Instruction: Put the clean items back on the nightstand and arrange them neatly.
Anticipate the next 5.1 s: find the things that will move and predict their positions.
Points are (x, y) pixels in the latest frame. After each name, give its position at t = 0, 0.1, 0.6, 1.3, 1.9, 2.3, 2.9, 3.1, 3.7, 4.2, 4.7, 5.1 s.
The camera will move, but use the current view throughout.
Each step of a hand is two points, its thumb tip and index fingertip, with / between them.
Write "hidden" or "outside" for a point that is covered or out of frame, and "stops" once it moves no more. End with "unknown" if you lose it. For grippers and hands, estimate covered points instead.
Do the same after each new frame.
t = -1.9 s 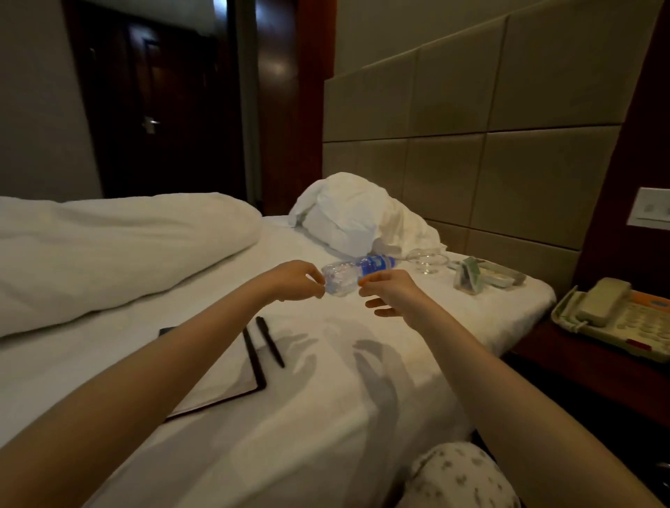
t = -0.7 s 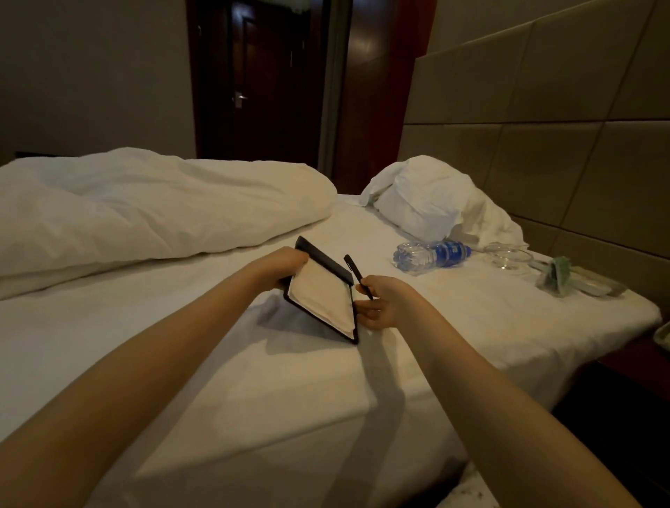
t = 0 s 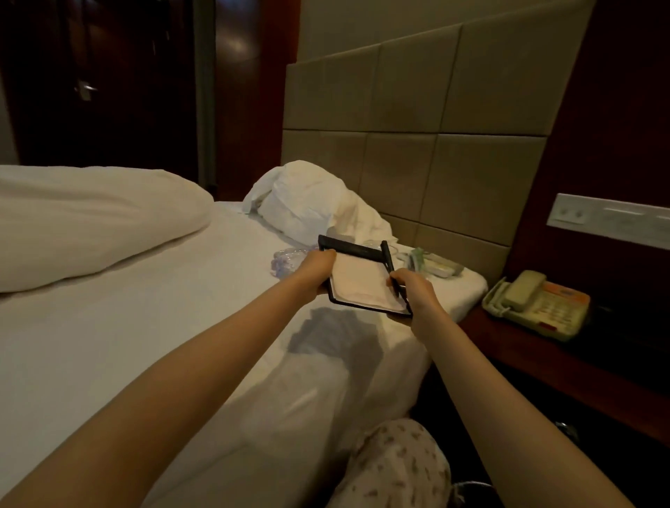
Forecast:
notepad in black holder: (362, 279) (388, 283) (550, 322) outside outside outside outside outside outside outside stops
black pen: (392, 268) (415, 276) (580, 310) outside outside outside outside outside outside outside outside outside
left hand: (337, 254)/(346, 259) (365, 259)/(372, 263) (513, 294)/(501, 305) outside outside outside outside outside outside (638, 323)/(636, 319) (491, 275)/(492, 270) (409, 257)/(405, 248)
right hand: (387, 282)/(385, 284) (412, 283)/(411, 288) (585, 321)/(585, 334) outside outside outside outside outside outside outside (551, 297)/(540, 294) (447, 281)/(439, 276)

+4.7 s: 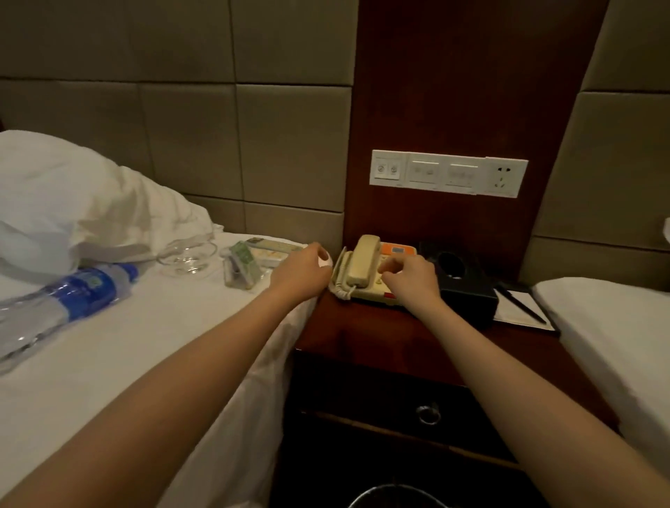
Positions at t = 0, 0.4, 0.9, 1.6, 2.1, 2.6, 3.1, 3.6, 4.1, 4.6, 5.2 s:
water bottle with blue label: (61, 306) (61, 306) (59, 308) (87, 297) (232, 251) (412, 245) (552, 276) (587, 287) (587, 288) (577, 296) (577, 296)
left hand: (324, 264)/(325, 254) (219, 263)/(213, 250) (89, 294)/(49, 266) (90, 303)/(50, 282) (238, 270)/(225, 254) (421, 266)/(411, 251) (511, 297)/(520, 269) (542, 304)/(563, 284) (517, 288)/(538, 272) (416, 255)/(439, 237) (252, 241)/(267, 229)
right hand: (387, 272)/(376, 271) (277, 283)/(266, 279) (139, 306)/(128, 300) (84, 272)/(105, 294) (217, 230)/(242, 232) (393, 229)/(421, 217) (526, 255)/(570, 244) (557, 269)/(612, 259) (567, 268)/(631, 261) (445, 233)/(466, 218) (286, 261)/(307, 238)

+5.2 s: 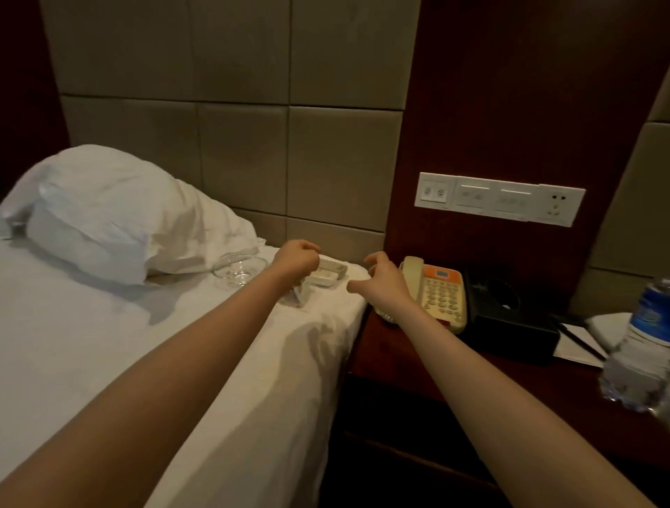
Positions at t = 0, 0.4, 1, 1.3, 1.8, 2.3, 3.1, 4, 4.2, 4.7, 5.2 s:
clear glass ashtray: (241, 271) (241, 271) (241, 273) (243, 273) (307, 266) (427, 309) (493, 364) stops
clear holder with green packets: (300, 290) (300, 290) (292, 284) (297, 280) (371, 269) (504, 304) (576, 367) stops
white remote control: (320, 278) (320, 278) (320, 278) (320, 278) (320, 278) (320, 278) (320, 278) (320, 278) (320, 278) (320, 278) (298, 273)
gray remote control: (331, 266) (331, 266) (331, 266) (331, 266) (331, 266) (331, 266) (331, 266) (331, 266) (331, 266) (331, 266) (312, 263)
left hand: (311, 261)/(324, 250) (234, 264)/(223, 264) (228, 275)/(220, 275) (225, 286)/(226, 277) (291, 276)/(294, 267) (409, 313)/(413, 305) (473, 365)/(478, 353) (467, 335)/(452, 327) (432, 309)/(417, 303) (313, 270)/(308, 273) (296, 270)/(296, 278)
right hand: (344, 283)/(363, 260) (297, 294)/(325, 262) (288, 296)/(312, 263) (290, 292)/(317, 262) (359, 278)/(398, 253) (487, 307)/(544, 295) (541, 365)/(623, 376) (543, 365)/(594, 318) (491, 326)/(530, 293) (364, 274)/(376, 261) (312, 266)/(323, 256)

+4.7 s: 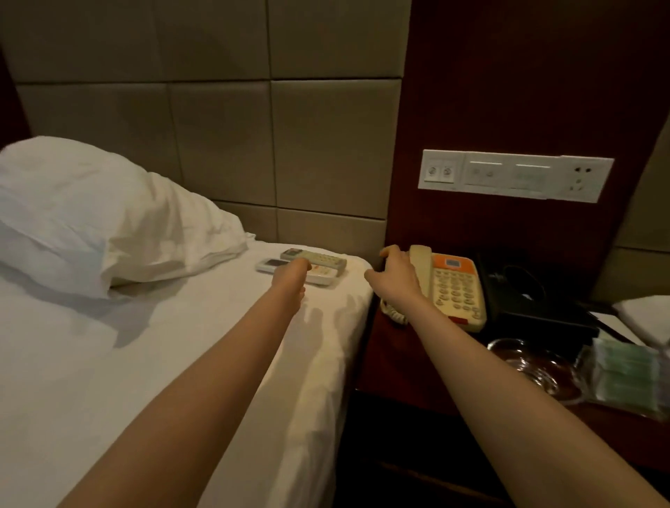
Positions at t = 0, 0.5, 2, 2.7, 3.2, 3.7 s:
white remote control: (311, 273) (284, 266) (408, 366) (424, 369) (416, 370) (417, 374)
gray remote control: (314, 260) (307, 258) (452, 337) (464, 361) (460, 368) (468, 383)
left hand: (309, 269)/(303, 272) (290, 268)/(290, 277) (386, 344)/(389, 341) (409, 348)/(401, 350) (403, 351)/(389, 346) (415, 338)/(403, 334)
right hand: (367, 270)/(380, 254) (308, 262)/(319, 250) (429, 351)/(480, 324) (439, 376)/(485, 342) (439, 374)/(471, 343) (476, 378)/(498, 345)

